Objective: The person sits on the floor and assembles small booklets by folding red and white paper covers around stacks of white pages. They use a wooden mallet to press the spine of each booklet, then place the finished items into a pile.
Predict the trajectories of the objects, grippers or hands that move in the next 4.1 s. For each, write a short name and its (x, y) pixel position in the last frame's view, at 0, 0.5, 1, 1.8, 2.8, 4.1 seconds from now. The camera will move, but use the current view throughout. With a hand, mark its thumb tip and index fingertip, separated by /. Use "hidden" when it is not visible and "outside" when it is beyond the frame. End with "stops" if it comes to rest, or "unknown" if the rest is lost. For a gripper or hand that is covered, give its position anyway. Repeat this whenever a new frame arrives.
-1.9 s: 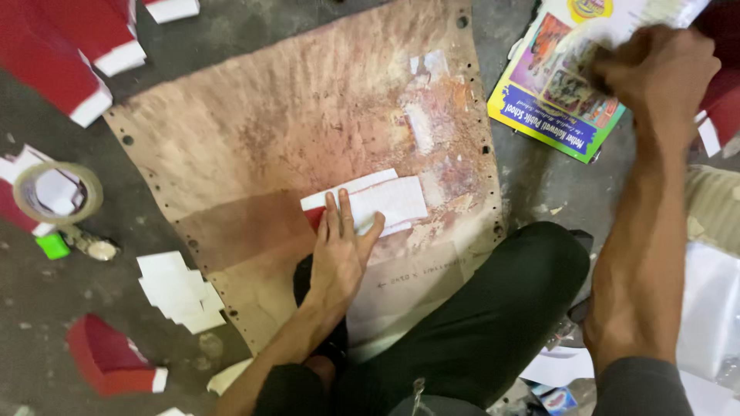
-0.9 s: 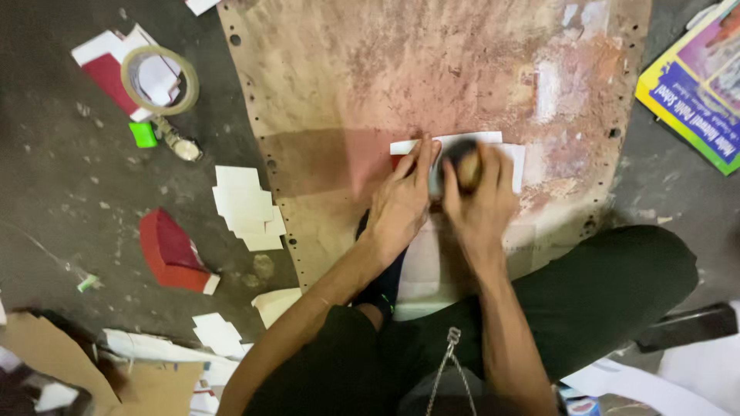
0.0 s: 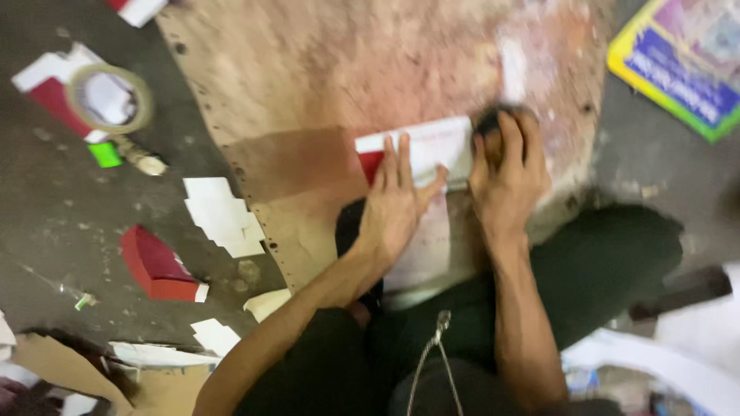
round wooden mallet: (497, 133) (521, 140) (426, 183) (498, 145) (448, 206) outside
stack of red and white paper cutouts: (425, 154) (425, 154) (425, 154) (425, 154) (425, 154) (445, 168)
left hand: (402, 198)/(436, 167) (409, 190)/(438, 161) (396, 191)/(392, 139) (404, 202)/(434, 177) (407, 190)/(395, 120) (409, 181)/(425, 156)
right hand: (478, 159)/(497, 139) (487, 160)/(486, 124) (419, 198)/(441, 172) (478, 160)/(495, 138) (427, 181)/(457, 161) (419, 237)/(442, 188)

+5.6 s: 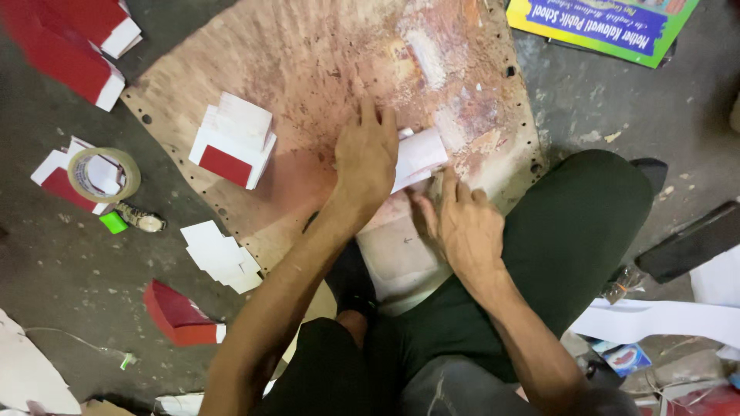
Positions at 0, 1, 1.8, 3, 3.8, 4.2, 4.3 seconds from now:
stack of red and white paper cutouts: (414, 159) (370, 211) (335, 190) (331, 183) (370, 221) (353, 223) (337, 210)
left hand: (384, 134)/(384, 115) (346, 227)/(341, 208) (320, 226)/(307, 208) (323, 221)/(320, 201) (340, 230)/(342, 220) (334, 233)/(321, 208) (325, 230)/(318, 209)
right hand: (416, 198)/(451, 149) (365, 211)/(378, 196) (395, 297)/(390, 277) (380, 222)/(378, 208) (386, 223)/(384, 204) (384, 225)/(383, 208) (385, 229)/(386, 218)

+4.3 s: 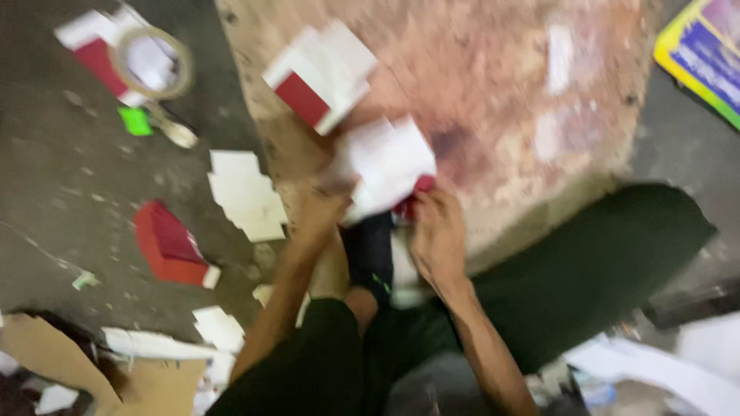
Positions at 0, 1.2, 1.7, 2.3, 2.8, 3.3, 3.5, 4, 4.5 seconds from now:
stack of red and white paper cutouts: (384, 168) (395, 168) (381, 144) (393, 168) (400, 169) (394, 159) (398, 167) (395, 167) (393, 156)
left hand: (367, 184)/(362, 160) (367, 162)/(362, 145) (372, 166)/(368, 145) (378, 164)/(364, 134) (379, 156)/(365, 134) (380, 152)/(367, 130) (377, 157)/(365, 135) (373, 167)/(370, 150) (366, 149)/(355, 128)
right hand: (434, 201)/(435, 190) (432, 180)/(433, 164) (432, 188)/(433, 172) (435, 170)/(434, 148) (431, 172)/(427, 157) (422, 174)/(424, 155) (432, 172)/(428, 151) (424, 176)/(423, 155) (415, 176)/(416, 158)

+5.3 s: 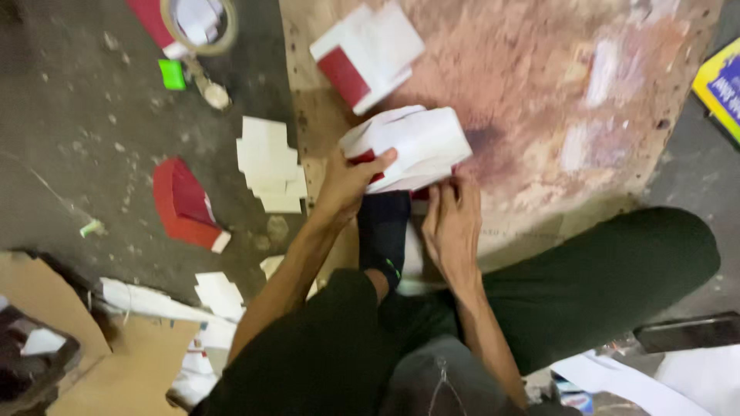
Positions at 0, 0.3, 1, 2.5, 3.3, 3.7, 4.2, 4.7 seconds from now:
stack of red and white paper cutouts: (407, 148) (423, 165) (425, 153) (424, 194) (428, 199) (412, 157) (409, 144) (413, 148)
left hand: (399, 170)/(399, 151) (412, 171)/(405, 150) (411, 169)/(404, 150) (417, 189)/(404, 166) (416, 178)/(403, 161) (407, 176)/(399, 166) (400, 168)/(391, 156) (402, 167)/(394, 157)
right hand: (447, 211)/(449, 189) (451, 192)/(454, 172) (452, 198)/(453, 180) (458, 209)/(455, 195) (453, 202)/(467, 180) (442, 217)/(450, 206) stops

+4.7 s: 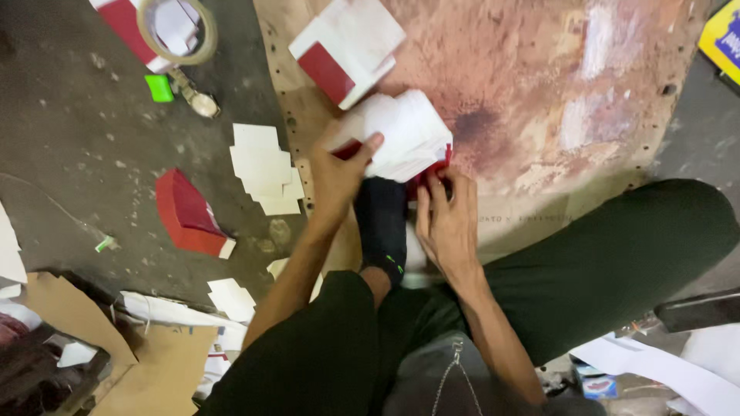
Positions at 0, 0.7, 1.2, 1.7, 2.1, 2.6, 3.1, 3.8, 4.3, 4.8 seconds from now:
stack of red and white paper cutouts: (393, 136) (411, 168) (370, 151) (381, 142) (401, 191) (399, 172) (395, 163) (384, 148) (389, 162) (407, 182)
left hand: (383, 157)/(375, 148) (397, 165)/(382, 144) (369, 165)/(365, 154) (380, 157)/(372, 167) (395, 176)/(378, 162) (373, 167)/(361, 158) (392, 163)/(377, 154) (382, 155)/(370, 154) (373, 170)/(366, 158) (396, 181)/(381, 161)
right hand: (429, 206)/(435, 189) (416, 205)/(435, 178) (418, 206)/(426, 188) (414, 208)/(424, 188) (438, 195)/(444, 188) (438, 187)/(453, 181) (434, 203)/(442, 191) (420, 212)/(435, 189) (407, 209)/(423, 193) (426, 195)/(447, 185)

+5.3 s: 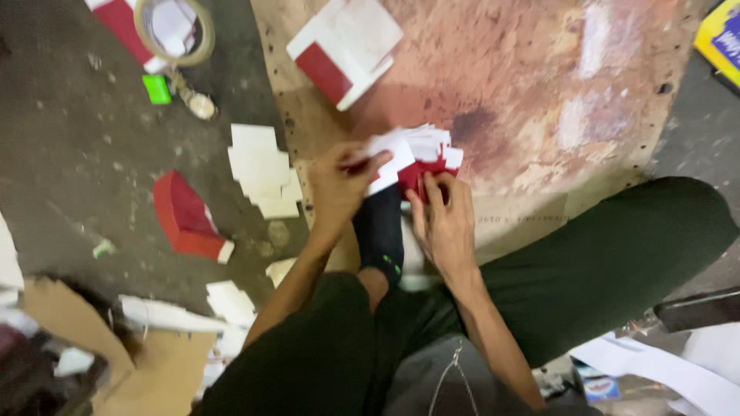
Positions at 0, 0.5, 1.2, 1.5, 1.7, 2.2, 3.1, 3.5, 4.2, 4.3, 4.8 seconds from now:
stack of red and white paper cutouts: (343, 51) (343, 51) (343, 51) (346, 67) (365, 112) (402, 148) (387, 180) (402, 166) (406, 179) stops
stack of red and white paper cutouts: (393, 159) (415, 171) (404, 185) (432, 191) stops
left hand: (392, 171)/(379, 165) (393, 175)/(394, 147) (396, 186)/(380, 140) (333, 96)/(323, 86) (336, 125)/(319, 105) (391, 171)/(387, 147) (368, 197)/(368, 168) (378, 194)/(380, 170) (379, 185)/(381, 157) (382, 199)/(380, 174) (380, 184)/(381, 173)
right hand: (415, 204)/(427, 183) (419, 200)/(419, 179) (398, 81)/(410, 60) (358, 77)/(384, 53) (384, 127)/(402, 100) (427, 161)/(446, 143) (430, 212)/(433, 202) (438, 201)/(442, 185) (438, 194)/(447, 173) (436, 217)/(441, 200) (432, 211)/(440, 188)

